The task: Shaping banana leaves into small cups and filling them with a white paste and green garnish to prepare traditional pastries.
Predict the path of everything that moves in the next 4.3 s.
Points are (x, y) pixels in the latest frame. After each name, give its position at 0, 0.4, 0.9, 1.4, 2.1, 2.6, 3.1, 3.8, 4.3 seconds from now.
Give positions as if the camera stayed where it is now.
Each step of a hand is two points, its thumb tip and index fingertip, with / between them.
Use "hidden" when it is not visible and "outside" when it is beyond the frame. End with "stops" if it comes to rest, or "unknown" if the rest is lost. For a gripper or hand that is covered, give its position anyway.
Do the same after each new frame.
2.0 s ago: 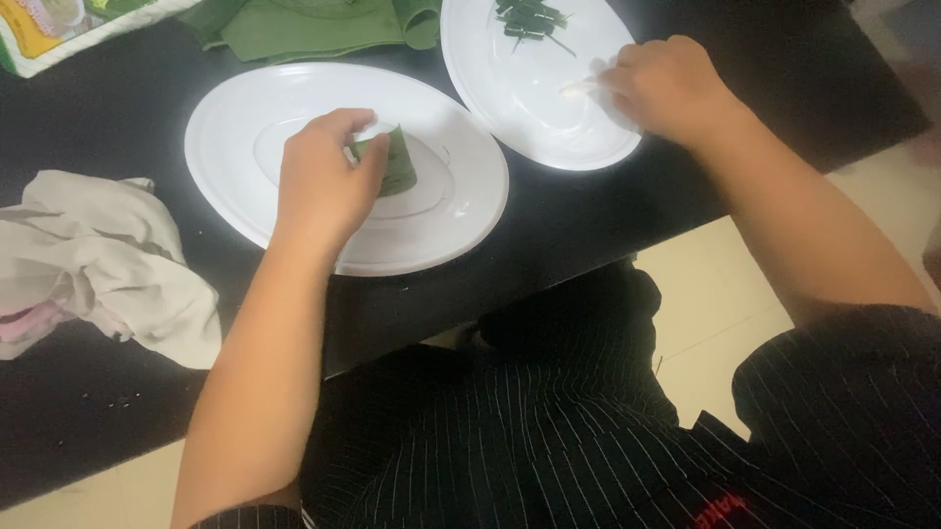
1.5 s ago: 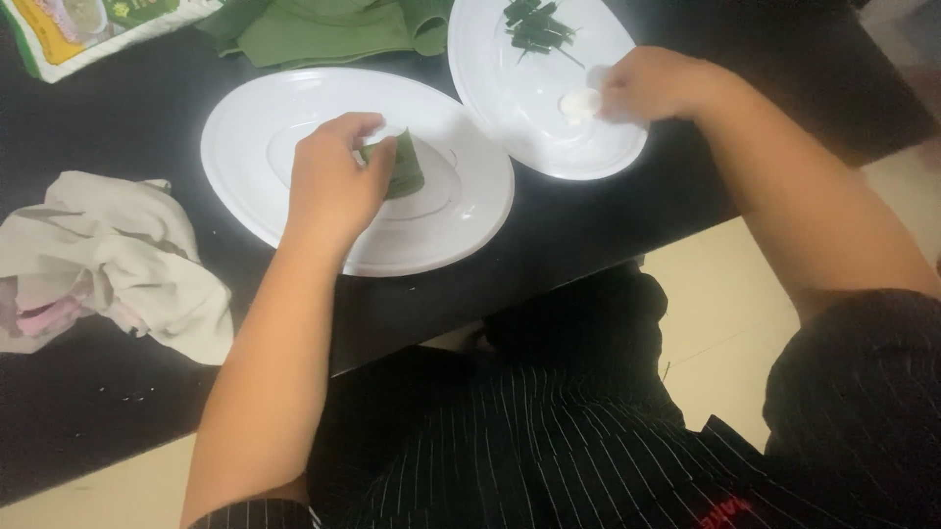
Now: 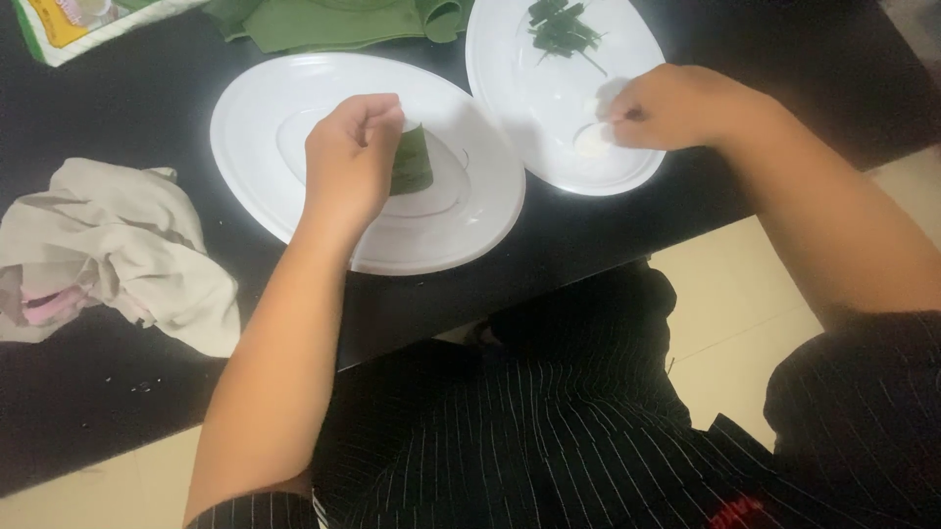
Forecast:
white plastic spoon: (609, 107) (572, 93) (387, 133) (566, 109) (588, 114) stops
small piece of white dough: (600, 107) (544, 96) (361, 149) (335, 138) hidden hidden hidden hidden hidden
left hand: (390, 116)/(406, 112) (346, 93)/(411, 100) (281, 110)/(371, 74) (214, 108)/(316, 49) (244, 105)/(355, 54) (411, 41)/(493, 1) (364, 132)/(420, 107) (415, 53)/(503, 9) (359, 133)/(397, 106)
right hand: (614, 131)/(629, 142) (584, 94)/(593, 115) (416, 146)/(391, 130) (592, 110)/(595, 147) (320, 228)/(277, 113) (362, 108)/(340, 41) (376, 118)/(386, 107) (348, 124)/(320, 70) (380, 129)/(358, 83)

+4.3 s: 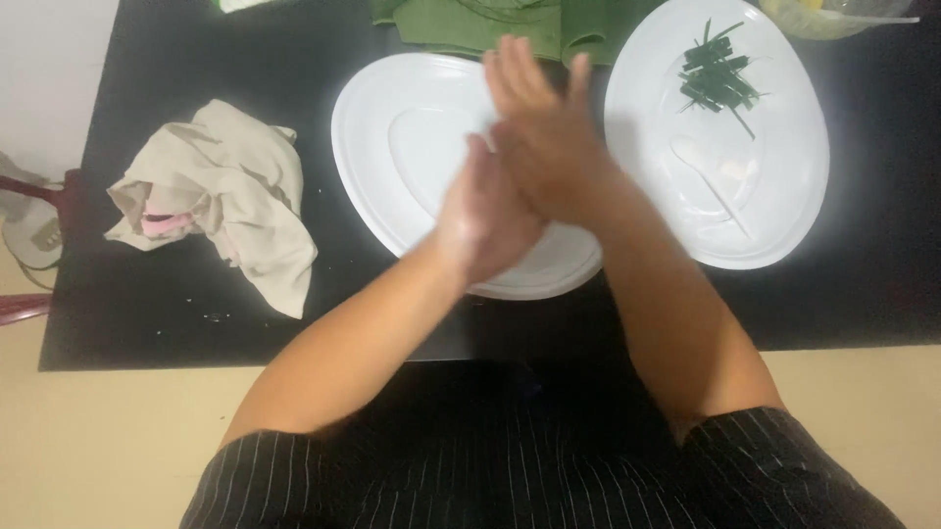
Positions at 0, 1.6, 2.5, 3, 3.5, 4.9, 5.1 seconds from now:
small banana leaf square: (494, 214) (494, 214) (494, 214) (494, 214) (494, 214) (514, 212) (516, 209)
small piece of white dough: hidden hidden (458, 173) (447, 170) (504, 165) (510, 206) (510, 201)
left hand: (470, 146)/(514, 129) (393, 114)/(472, 84) (353, 108)/(463, 76) (341, 102)/(460, 66) (464, 133)/(465, 92) (484, 187)/(504, 162) (490, 187)/(510, 175)
right hand: (491, 147)/(484, 97) (456, 230)/(432, 111) (471, 220)/(439, 98) (452, 172)/(439, 177) (506, 165)/(504, 165) (528, 171)/(515, 179) (533, 169)/(520, 178)

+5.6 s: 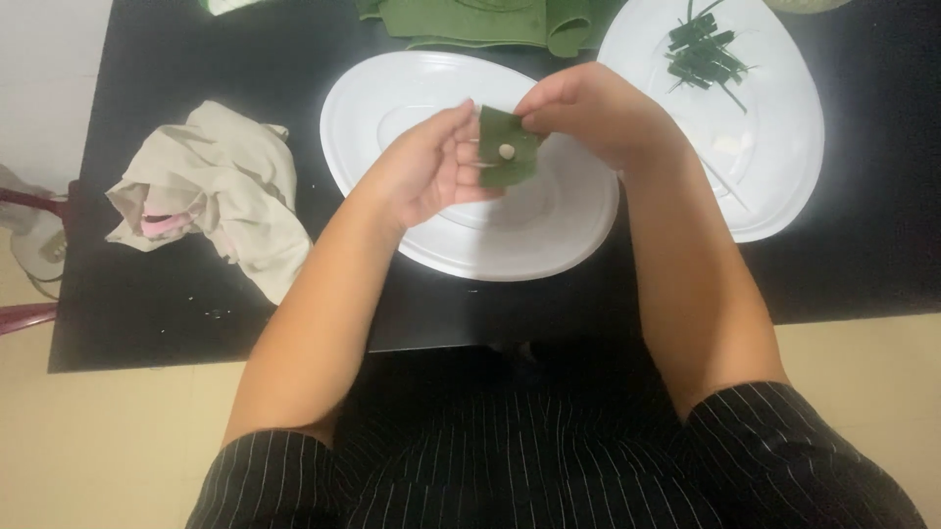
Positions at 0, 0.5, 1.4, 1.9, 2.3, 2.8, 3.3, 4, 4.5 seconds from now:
small banana leaf square: (507, 147) (490, 138) (440, 110) (432, 105) (443, 106) (463, 119) (468, 123) (470, 120) (439, 99)
white plastic spoon: (718, 176) (633, 144) (509, 97) (466, 119) (470, 118) (479, 114) (490, 98) (487, 77) (466, 99)
small piece of white dough: (506, 151) (492, 146) (444, 118) (447, 114) (452, 111) (460, 111) (467, 112) (474, 107) (449, 92)
left hand: (474, 106)/(488, 140) (472, 125)/(502, 123) (405, 101)/(435, 90) (401, 102)/(426, 92) (411, 98)/(443, 91) (432, 99)/(477, 101) (435, 103)/(467, 115) (437, 98)/(476, 101) (405, 86)/(443, 78)
right hand: (531, 124)/(515, 131) (571, 79)/(586, 59) (538, 104)/(529, 104) (506, 137)/(470, 121) (507, 140)/(468, 121) (514, 131)/(475, 121) (539, 106)/(485, 101) (526, 100)/(491, 76) (505, 118)/(472, 96)

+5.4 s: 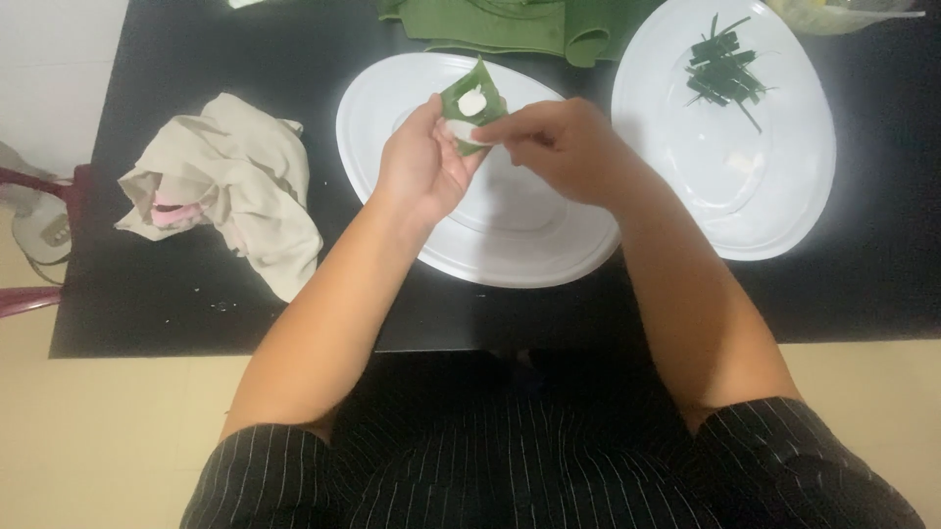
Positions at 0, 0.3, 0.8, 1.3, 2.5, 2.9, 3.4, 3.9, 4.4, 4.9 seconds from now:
small banana leaf square: (473, 107) (467, 106) (475, 117) (470, 116) (475, 122) (458, 109) (472, 121) (475, 125) (474, 124) (492, 135)
white plastic spoon: (485, 135) (510, 93) (507, 120) (513, 117) (488, 143) (557, 77) (642, 117) (702, 144) stops
white plastic spoon with yellow-stained tip: (875, 13) (875, 13) (875, 13) (875, 13) (875, 13) (875, 13) (875, 13) (868, 10) (874, 6) outside
small piece of white dough: (472, 103) (465, 97) (475, 112) (470, 110) (478, 120) (458, 104) (474, 116) (475, 119) (477, 120) (492, 128)
left hand: (440, 99)/(477, 88) (426, 90)/(469, 78) (441, 99)/(480, 96) (434, 102)/(470, 94) (445, 107)/(480, 103) (421, 92)/(462, 81) (433, 96)/(471, 89) (443, 94)/(479, 95) (445, 92)/(482, 96) (460, 112)/(490, 106)
right hand: (518, 140)/(479, 135) (543, 110)/(508, 90) (546, 132)/(502, 125) (549, 120)/(505, 116) (526, 140)/(481, 144) (576, 92)/(567, 52) (665, 110)/(705, 113) (891, 14)/outside (911, 10)/outside outside

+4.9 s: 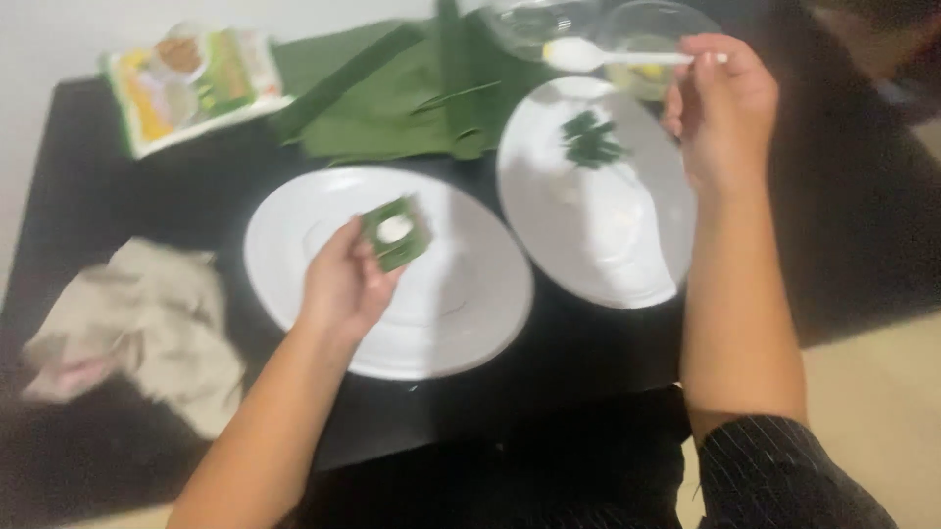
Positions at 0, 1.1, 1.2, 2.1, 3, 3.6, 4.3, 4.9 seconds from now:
white plastic spoon with yellow-stained tip: (625, 57) (466, 200) (467, 197) (445, 206) (676, 76) (688, 67) (481, 159) (448, 189)
right hand: (699, 52)/(689, 52) (516, 162)/(505, 180) (520, 159)/(510, 177) (520, 182)/(501, 205) (717, 77)/(701, 71) (741, 71)/(722, 60) (564, 135)/(545, 136) (535, 161)/(514, 170)

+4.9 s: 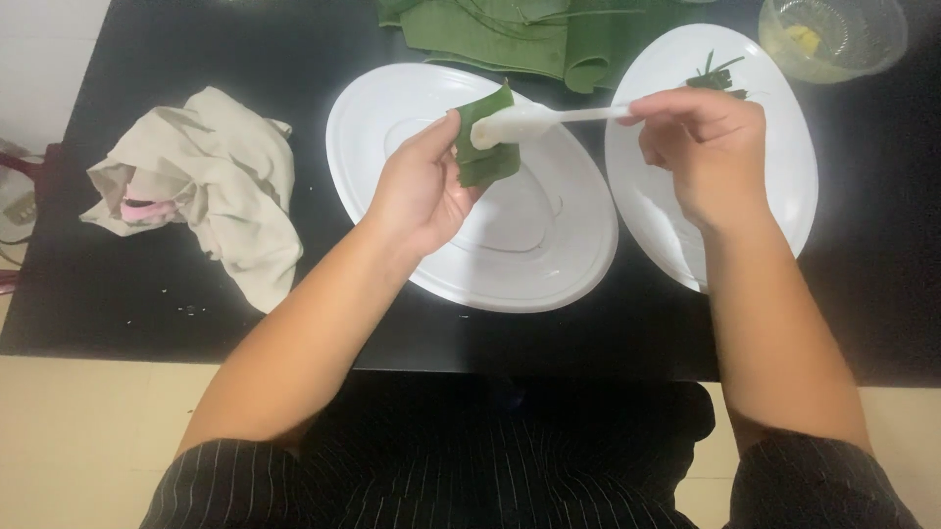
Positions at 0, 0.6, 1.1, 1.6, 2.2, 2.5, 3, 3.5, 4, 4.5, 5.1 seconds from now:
small banana leaf square: (487, 138) (489, 142) (489, 149) (490, 147) (499, 155) (502, 155) (512, 165) (504, 158) (503, 143) (502, 140) (510, 148)
white plastic spoon with yellow-stained tip: (566, 116) (560, 120) (559, 124) (619, 61) (853, 61) (854, 63) stops
small piece of white dough: (484, 134) (485, 135) (488, 140) (492, 142) (500, 152) (504, 151) (515, 161) (505, 150) hidden hidden hidden
left hand: (453, 118)/(493, 111) (456, 115)/(497, 106) (460, 117)/(499, 111) (459, 123)/(494, 114) (446, 110)/(506, 126) (474, 151)/(512, 132) (499, 180)/(535, 144) (488, 150)/(518, 128) (480, 140)/(518, 126) (490, 145)/(512, 138) (495, 156)/(525, 138)
right hand: (661, 112)/(636, 116) (647, 118)/(621, 117) (646, 135)/(619, 121) (689, 86)/(679, 81) (881, 76)/(876, 65) (858, 41)/(865, 24) (546, 142)/(536, 125) (562, 134)/(551, 100) (533, 151)/(537, 149) (530, 153)/(540, 146) (542, 153)/(532, 149)

